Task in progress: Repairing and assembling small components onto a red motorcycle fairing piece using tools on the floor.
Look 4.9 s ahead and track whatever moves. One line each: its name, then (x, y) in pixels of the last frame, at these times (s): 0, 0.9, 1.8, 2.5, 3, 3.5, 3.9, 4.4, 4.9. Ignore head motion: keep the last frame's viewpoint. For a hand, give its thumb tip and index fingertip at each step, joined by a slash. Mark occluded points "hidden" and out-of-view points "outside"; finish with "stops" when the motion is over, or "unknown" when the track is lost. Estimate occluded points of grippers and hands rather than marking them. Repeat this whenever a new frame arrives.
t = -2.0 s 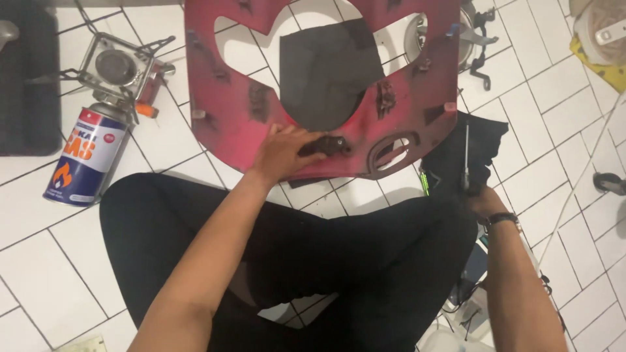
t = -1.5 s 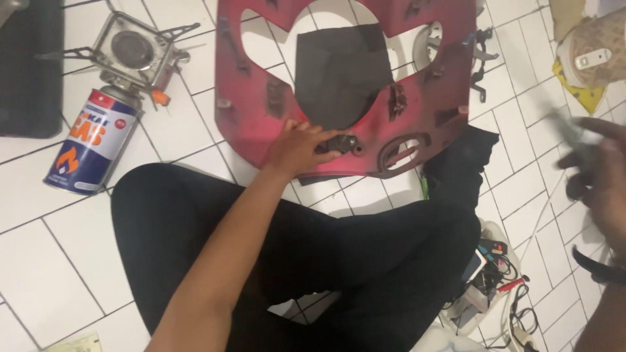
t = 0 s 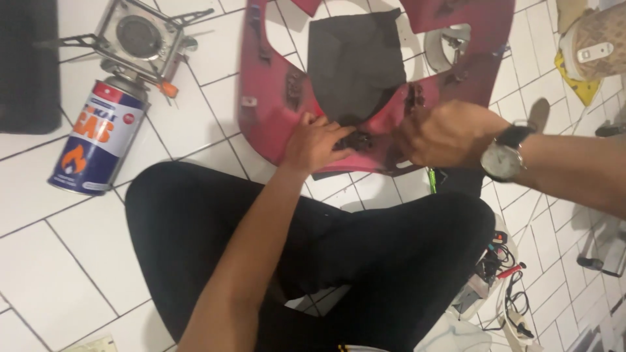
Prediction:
red motorcycle fairing: (370, 66) (370, 66) (370, 66) (432, 53) (425, 22) (369, 38) (380, 19) (384, 26) (389, 29)
left hand: (353, 153)/(352, 128) (348, 157)/(350, 132) (350, 150)/(353, 123) (325, 186)/(328, 185) (336, 141)/(329, 101) (304, 138)/(292, 98) (294, 137)/(287, 108) (304, 174)/(294, 137) (286, 88)/(273, 78)
right hand: (420, 133)/(401, 118) (467, 156)/(454, 138) (489, 126)/(466, 125) (497, 105)/(492, 110) (491, 107)/(484, 116) (466, 94)/(460, 98) (475, 93)/(468, 96) (464, 93)/(460, 92) (468, 89)/(468, 85)

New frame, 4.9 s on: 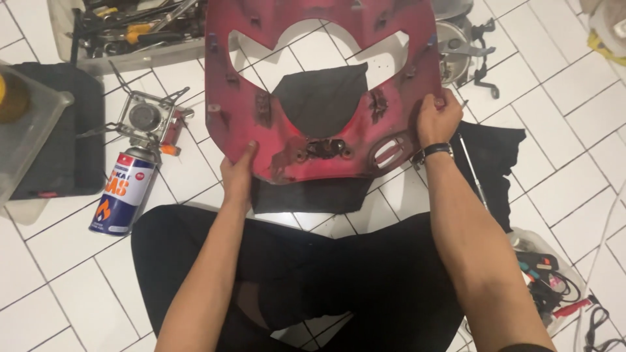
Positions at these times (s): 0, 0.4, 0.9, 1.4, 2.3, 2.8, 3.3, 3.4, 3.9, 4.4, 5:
red motorcycle fairing: (323, 76) (317, 84) (317, 86) (310, 87) (316, 88) stops
small silver screw: hidden hidden hidden hidden hidden hidden (346, 152) (345, 151) (337, 147) (372, 120) (347, 132)
left hand: (253, 143)/(250, 140) (241, 141)/(244, 138) (240, 139)/(234, 134) (235, 151)/(193, 135) (299, 124)/(285, 97) (307, 146)/(306, 130) (313, 161)/(310, 139) (313, 159)/(311, 139) (310, 162)/(313, 139) (311, 155)/(313, 140) (317, 157)/(317, 141)
right hand: (434, 95)/(434, 92) (423, 98)/(425, 98) (423, 98)/(429, 100) (459, 91)/(461, 95) (452, 71)/(449, 74) (450, 62)/(457, 54) (354, 147)/(352, 149) (362, 139)/(359, 141) (350, 152)/(342, 148) (377, 118)/(370, 112) (355, 132)/(348, 126)

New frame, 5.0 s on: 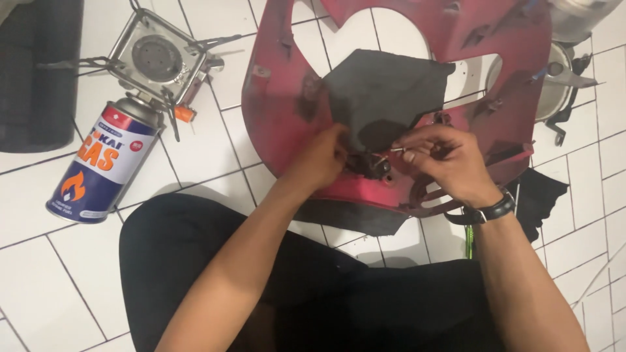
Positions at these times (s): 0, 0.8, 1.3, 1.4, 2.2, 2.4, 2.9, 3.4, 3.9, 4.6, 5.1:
small silver screw: (397, 150) (356, 159) (355, 157) (358, 157) hidden hidden hidden hidden hidden hidden hidden
left hand: (341, 154)/(347, 134) (342, 150)/(347, 131) (355, 161)/(357, 135) (358, 165)/(358, 135) (356, 159)/(355, 132) (356, 158)/(356, 131) (344, 171)/(343, 166) (277, 182)/(274, 173) (306, 180)/(308, 174) (301, 178)/(307, 168) (378, 155)/(380, 139)
right hand: (408, 155)/(401, 144) (365, 163)/(360, 152) (362, 161)/(358, 152) (365, 159)/(363, 151) (358, 157)/(368, 151) (359, 156)/(367, 146) (472, 188)/(475, 170) (519, 144)/(523, 131) (545, 130)/(545, 120) (511, 136)/(509, 139) (539, 128)/(537, 122)

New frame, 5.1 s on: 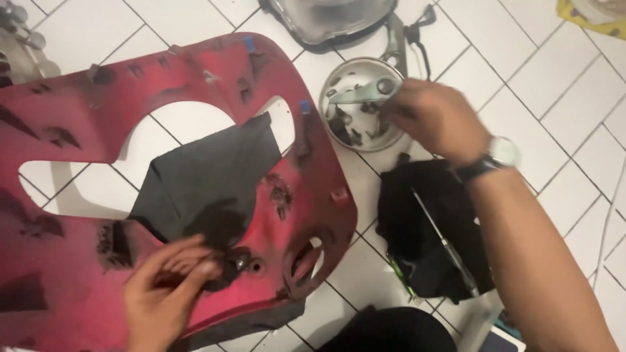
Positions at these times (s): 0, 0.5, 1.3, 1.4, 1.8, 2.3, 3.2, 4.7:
small metal bolts: hidden hidden (540, 257) (534, 263) (482, 189) hidden hidden hidden
left hand: (207, 267)/(203, 248) (315, 233)/(306, 207) (580, 321)/(592, 271) (561, 310)/(585, 275) (463, 211)/(466, 178) (281, 171)/(286, 152) (322, 151)/(329, 135) (226, 219)/(233, 191)
right hand: (387, 120)/(384, 114) (381, 118)/(382, 113) (549, 243)/(501, 238) (551, 250)/(499, 240) (492, 150)/(476, 120) (372, 117)/(364, 112) (409, 113)/(404, 100) (247, 216)/(241, 207)

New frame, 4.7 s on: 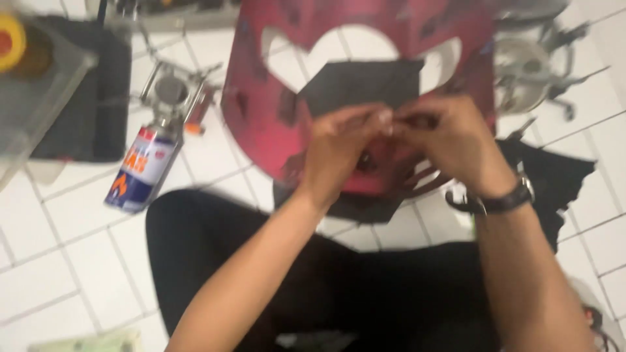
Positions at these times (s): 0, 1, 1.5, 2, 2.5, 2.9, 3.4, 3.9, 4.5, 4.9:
ragged black cloth: (543, 186) (543, 186) (543, 186) (543, 186) (543, 186) (543, 186) (540, 220) (548, 216) (542, 206) (549, 208)
small metal bolts: hidden (324, 136) (325, 137) (325, 130) (352, 132) (377, 134) (414, 137) (468, 158) (527, 181) (564, 196)
left hand: (383, 115)/(388, 103) (313, 136)/(329, 126) (308, 125)/(329, 124) (316, 125)/(332, 122) (345, 137)/(345, 131) (358, 141)/(356, 137) (406, 140)/(414, 131) (565, 201)/(567, 196) (549, 196)/(551, 187) (559, 196)/(565, 195)
right hand: (393, 125)/(388, 119) (364, 161)/(356, 158) (361, 158)/(357, 156) (361, 167)/(358, 159) (364, 158)/(364, 151) (547, 175)/(543, 169) outside/(625, 205) (570, 215)/(560, 203) (562, 190)/(550, 185) (577, 199)/(563, 198)

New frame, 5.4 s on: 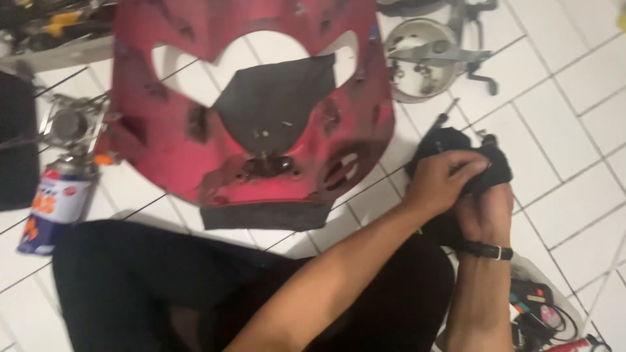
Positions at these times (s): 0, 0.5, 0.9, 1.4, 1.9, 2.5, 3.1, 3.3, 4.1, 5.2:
ragged black cloth: (460, 176) (422, 171) stops
small metal bolts: (386, 173) (291, 181) (268, 178) (275, 176) (284, 149) (277, 168) hidden hidden (268, 169) (267, 172)
left hand: (479, 161)/(480, 157) (295, 189)/(290, 167) (263, 185)/(258, 170) (264, 186)/(258, 165) (236, 183)/(240, 160) (264, 171)/(269, 145) (279, 175)/(273, 148) (279, 175)/(271, 147) (277, 166)/(280, 146) (282, 167)/(278, 145)
right hand: (489, 158)/(479, 150) (464, 145)/(466, 134) (288, 185)/(278, 174) (281, 178)/(277, 170) (292, 152)/(287, 149) (279, 165)/(281, 162) (279, 164)/(278, 163) (273, 168)/(271, 166) (274, 166)/(270, 163) (270, 168)/(264, 161)

